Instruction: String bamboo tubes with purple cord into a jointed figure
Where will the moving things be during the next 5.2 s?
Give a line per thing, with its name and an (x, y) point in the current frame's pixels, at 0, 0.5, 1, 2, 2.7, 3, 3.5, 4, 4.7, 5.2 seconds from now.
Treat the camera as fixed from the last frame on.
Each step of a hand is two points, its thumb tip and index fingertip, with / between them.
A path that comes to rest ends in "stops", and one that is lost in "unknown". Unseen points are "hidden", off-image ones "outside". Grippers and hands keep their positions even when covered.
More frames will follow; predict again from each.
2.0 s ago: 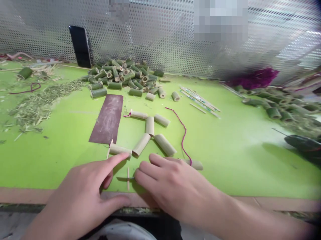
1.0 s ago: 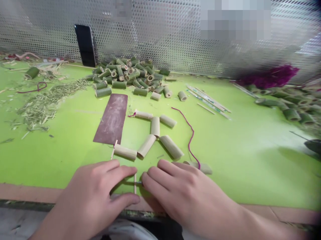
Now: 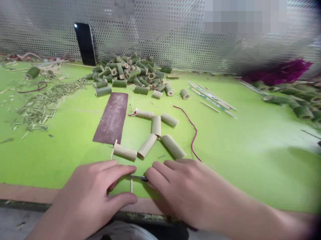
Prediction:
red and black utility knife: (142, 179) (139, 178) (143, 179) (145, 175) (141, 176) (140, 176) (139, 174) (138, 174) (138, 175) (134, 175)
short thin bamboo stick: (131, 183) (132, 183) (125, 183) (134, 181) (133, 181) (134, 181) (134, 179) (133, 180) (134, 182) (133, 182)
left hand: (131, 189)/(135, 169) (136, 191)/(136, 170) (126, 182)/(129, 181) (131, 186)/(134, 167) (134, 186)/(135, 171) (133, 186)/(134, 171) (132, 184)/(134, 170) (132, 182)/(134, 170) (131, 184)/(133, 174) (132, 184)/(133, 177)
right hand: (154, 181)/(159, 187) (143, 188)/(154, 185) (154, 180)/(162, 188) (156, 177)/(164, 184) (145, 184)/(157, 185) (148, 180)/(155, 184) (152, 178)/(155, 183) (153, 175)/(153, 181) (151, 177)/(153, 181) (147, 178)/(147, 180)

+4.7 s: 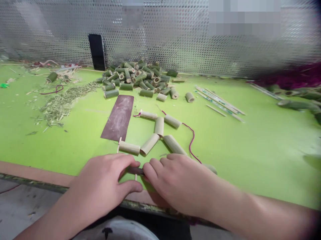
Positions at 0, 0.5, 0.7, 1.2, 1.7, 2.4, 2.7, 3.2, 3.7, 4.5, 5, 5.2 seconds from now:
right hand: (153, 174)/(154, 178) (148, 175)/(149, 176) (152, 175)/(152, 177) (153, 173)/(155, 179) (148, 174)/(154, 178) (147, 172)/(152, 178) (147, 173)/(152, 179) (148, 172)/(151, 178) (152, 174)/(154, 180) (147, 173)/(152, 180) stops

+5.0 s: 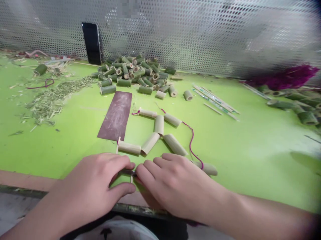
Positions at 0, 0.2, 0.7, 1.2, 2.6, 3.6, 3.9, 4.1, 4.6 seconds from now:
red and black utility knife: (133, 173) (135, 174) (138, 174) (139, 174) (140, 177) (144, 173) (142, 175) stops
short thin bamboo stick: (131, 177) (131, 177) (134, 178) (135, 179) (134, 182) (137, 180) stops
left hand: (127, 180)/(130, 174) (128, 179)/(133, 172) (132, 182)/(140, 169) (133, 182)/(140, 168) (132, 185)/(137, 171) (137, 186)/(140, 169) (136, 186)/(139, 169) (137, 188)/(142, 170) (138, 186)/(142, 173)
right hand: (145, 176)/(148, 181) (147, 175)/(150, 180) (147, 175)/(155, 184) (149, 177)/(154, 184) (147, 180)/(157, 183) (149, 179)/(160, 183) (149, 176)/(156, 180) (148, 179)/(156, 182) (149, 184)/(154, 182)

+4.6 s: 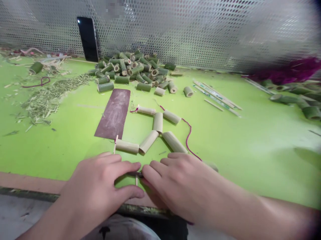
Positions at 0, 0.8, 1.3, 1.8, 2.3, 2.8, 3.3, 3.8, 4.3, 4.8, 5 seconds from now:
red and black utility knife: (139, 175) (140, 172) (139, 173) (138, 175) (138, 172) (140, 174) (138, 174) (135, 172) (133, 172) (138, 176) (135, 174)
left hand: (137, 184)/(141, 171) (135, 184)/(137, 166) (135, 185)/(139, 166) (134, 185)/(140, 171) (135, 182)/(139, 170) (133, 185)/(137, 167) (134, 186)/(138, 170) (131, 183)/(138, 168) (128, 181)/(136, 172) stops
right hand: (148, 182)/(153, 180) (147, 174)/(155, 176) (145, 175)/(154, 179) (145, 175)/(152, 179) (148, 177)/(153, 180) (148, 174)/(156, 181) (146, 175)/(154, 181) (145, 182)/(151, 182) (143, 179)/(152, 180) (149, 176)/(154, 180) (148, 178)/(154, 180)

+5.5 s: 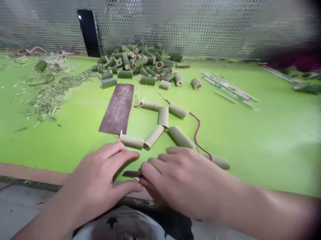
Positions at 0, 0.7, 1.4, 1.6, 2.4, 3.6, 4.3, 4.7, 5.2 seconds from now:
red and black utility knife: (136, 174) (153, 151) (154, 163) (152, 164) (146, 165) (140, 164) (144, 164) stops
short thin bamboo stick: (138, 170) (141, 162) (141, 169) stops
left hand: (136, 177)/(138, 158) (142, 174)/(135, 150) (148, 177)/(144, 155) (148, 177)/(144, 156) (146, 178)/(144, 161) (141, 175)/(140, 164) (143, 175)/(142, 157) (143, 174)/(142, 156) (145, 175)/(141, 161)
right hand: (143, 177)/(154, 177) (160, 155)/(170, 163) (164, 165)/(173, 169) (159, 167)/(169, 170) (152, 169)/(162, 169) (145, 168)/(153, 168) (151, 165)/(159, 168) stops

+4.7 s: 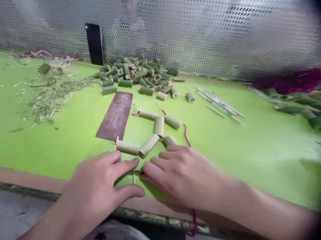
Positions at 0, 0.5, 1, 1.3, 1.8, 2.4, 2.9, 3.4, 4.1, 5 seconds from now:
red and black utility knife: (140, 172) (139, 173) (139, 172) (140, 172) (144, 170) (242, 113) (229, 120) (228, 118) (242, 119) (242, 119)
short thin bamboo stick: (134, 177) (134, 177) (135, 176) (135, 177) (135, 176) hidden hidden (114, 130) (126, 112) (148, 118)
purple cord: (186, 135) (186, 135) (186, 135) (186, 135) (186, 135) (186, 135) (186, 135) (186, 135) (196, 160) (187, 148)
left hand: (137, 183)/(137, 164) (139, 184)/(135, 169) (138, 183)/(137, 166) (137, 184)/(139, 167) (140, 185)/(138, 169) (137, 187)/(145, 189) (122, 177)/(130, 181) (111, 137)/(115, 135) (129, 115)/(125, 117) (151, 117)/(145, 126)
right hand: (146, 172)/(154, 174) (146, 173)/(153, 175) (143, 174)/(150, 173) (145, 174)/(154, 175) (150, 171)/(161, 174) (218, 100)/(223, 108) (211, 109)/(213, 112) (218, 101)/(212, 105) (177, 135)/(184, 135) (179, 111)/(181, 119)

